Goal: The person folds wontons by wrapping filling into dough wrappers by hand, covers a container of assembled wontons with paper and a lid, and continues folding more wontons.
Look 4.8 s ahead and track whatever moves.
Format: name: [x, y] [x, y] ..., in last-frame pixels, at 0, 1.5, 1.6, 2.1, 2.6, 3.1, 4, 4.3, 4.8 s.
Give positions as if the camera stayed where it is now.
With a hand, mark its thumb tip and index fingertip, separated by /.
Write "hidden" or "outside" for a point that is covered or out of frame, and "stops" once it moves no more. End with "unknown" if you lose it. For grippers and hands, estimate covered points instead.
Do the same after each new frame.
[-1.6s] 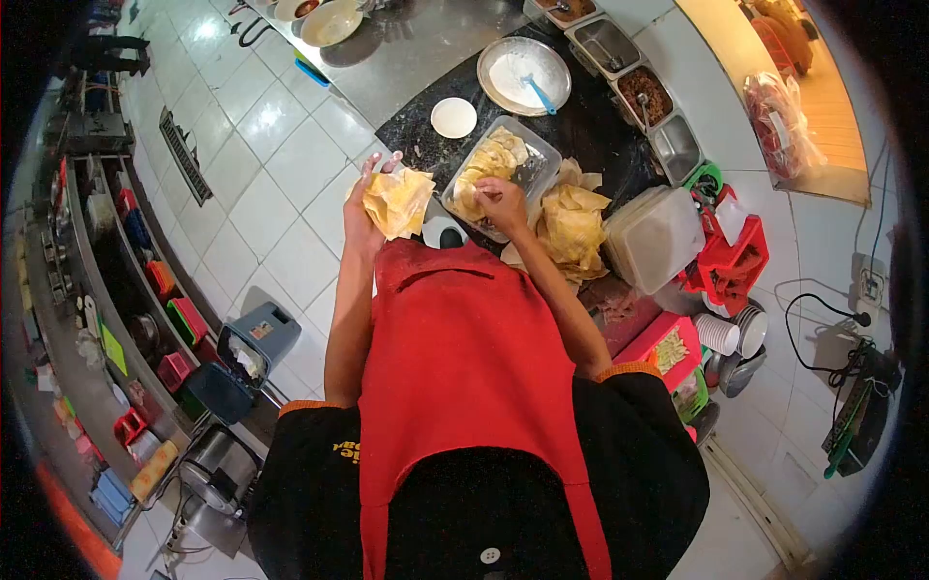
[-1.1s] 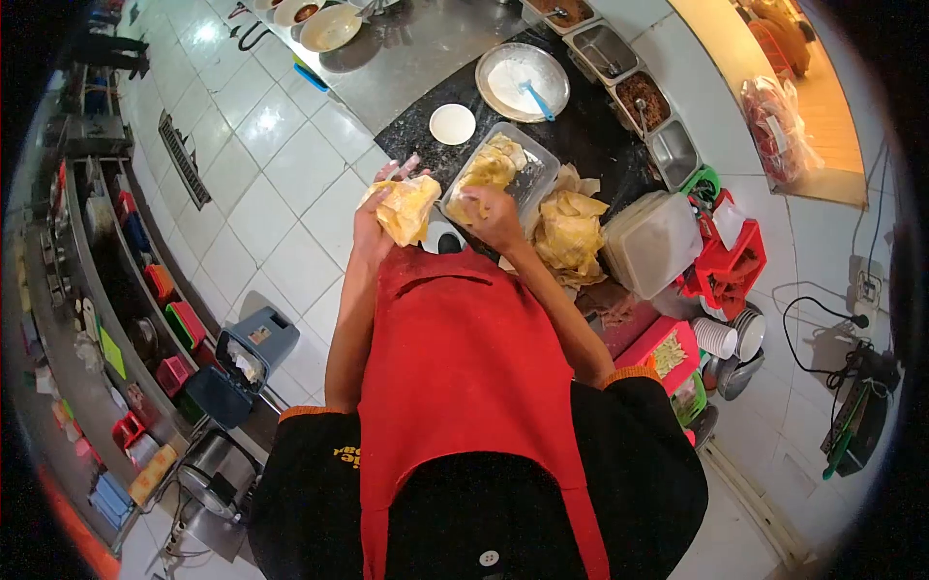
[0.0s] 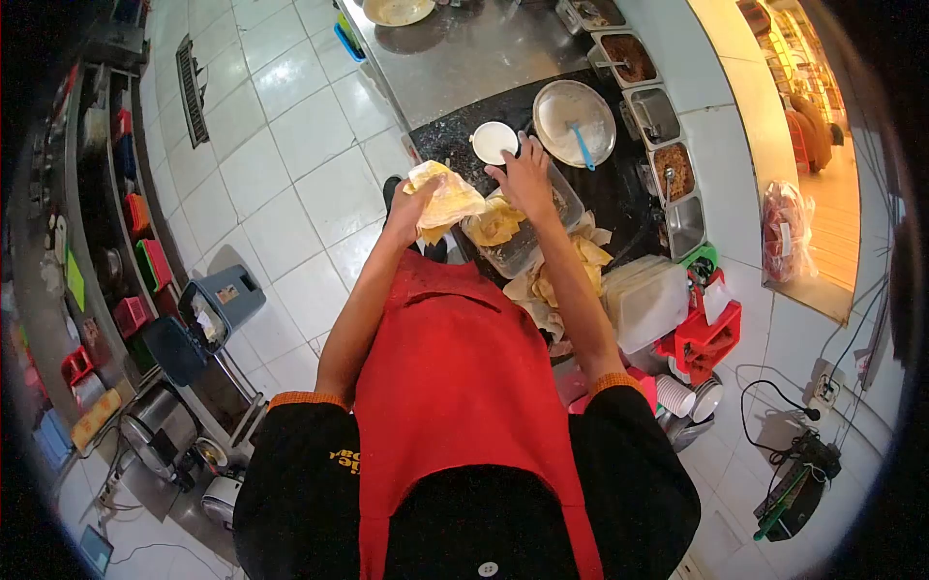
stack of yellow wonton wrappers: [446, 199] [506, 236] [474, 234] [465, 218] [478, 224] [484, 222] [505, 242] [507, 240] [462, 218]
left hand: [442, 175]/[444, 172] [503, 198]/[507, 200] [481, 187]/[491, 188] [462, 190]/[478, 162] [483, 190]/[493, 166] [493, 203]/[492, 201] [506, 208]/[511, 207] [512, 215]/[511, 214] [462, 183]/[467, 167]
right hand: [491, 164]/[504, 146] [540, 219]/[543, 204] [562, 209]/[564, 198] [560, 197]/[562, 186] [504, 215]/[509, 198] [509, 224]/[513, 198] [529, 219]/[531, 200] [531, 221]/[534, 204] [550, 204]/[553, 193]

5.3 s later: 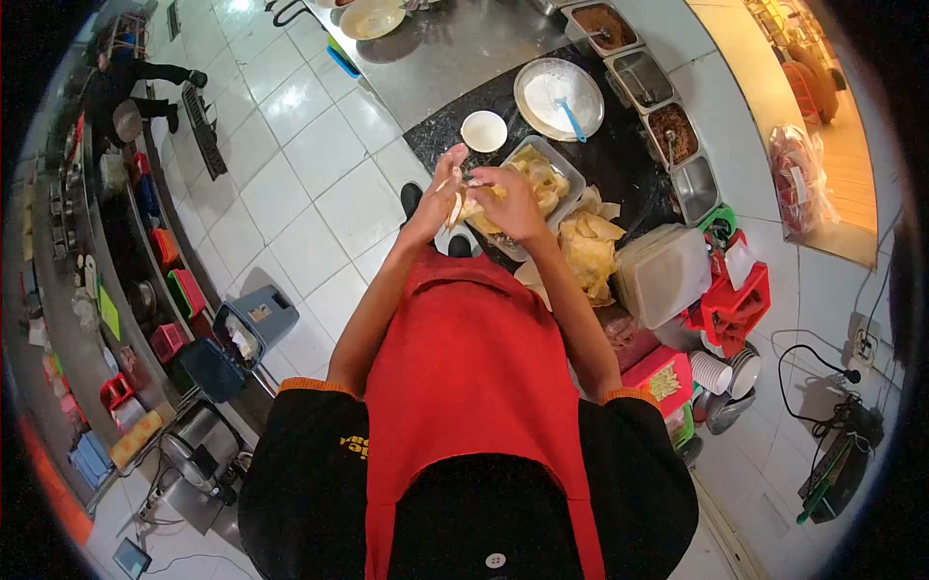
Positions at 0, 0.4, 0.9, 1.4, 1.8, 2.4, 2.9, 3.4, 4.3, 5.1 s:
stack of yellow wonton wrappers: [457, 202] [450, 194] [438, 188] [430, 182] [443, 186] [482, 199] [496, 211] [514, 233] [458, 198] [476, 166]
left hand: [454, 163]/[462, 144] [438, 156]/[437, 131] [419, 150]/[436, 145] [428, 161]/[436, 158] [454, 169]/[456, 167] [472, 168]/[483, 167] [491, 179]/[498, 177] [514, 201]/[520, 197] [457, 162]/[471, 141] [481, 138]/[497, 147]
right hand: [476, 188]/[478, 172] [459, 181]/[460, 168] [453, 158]/[454, 143] [481, 153]/[492, 137] [459, 176]/[452, 154] [513, 182]/[515, 164] [519, 202]/[522, 183] [539, 211]/[542, 194] [521, 185]/[531, 175] [500, 161]/[508, 149]

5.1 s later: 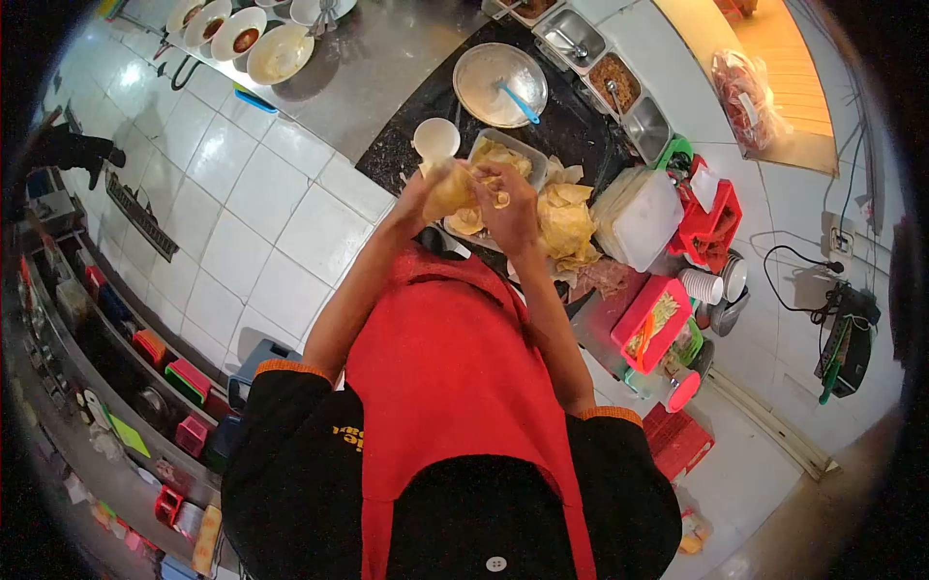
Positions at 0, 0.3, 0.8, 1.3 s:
stack of yellow wonton wrappers: [450, 188] [456, 175] [470, 178] [490, 196]
left hand: [445, 157]/[460, 158] [474, 178]/[474, 167] [489, 184]/[484, 171] [497, 183]/[496, 171]
right hand: [476, 180]/[480, 166] [483, 189]/[490, 164] [495, 197]/[502, 167] [517, 190]/[523, 167]

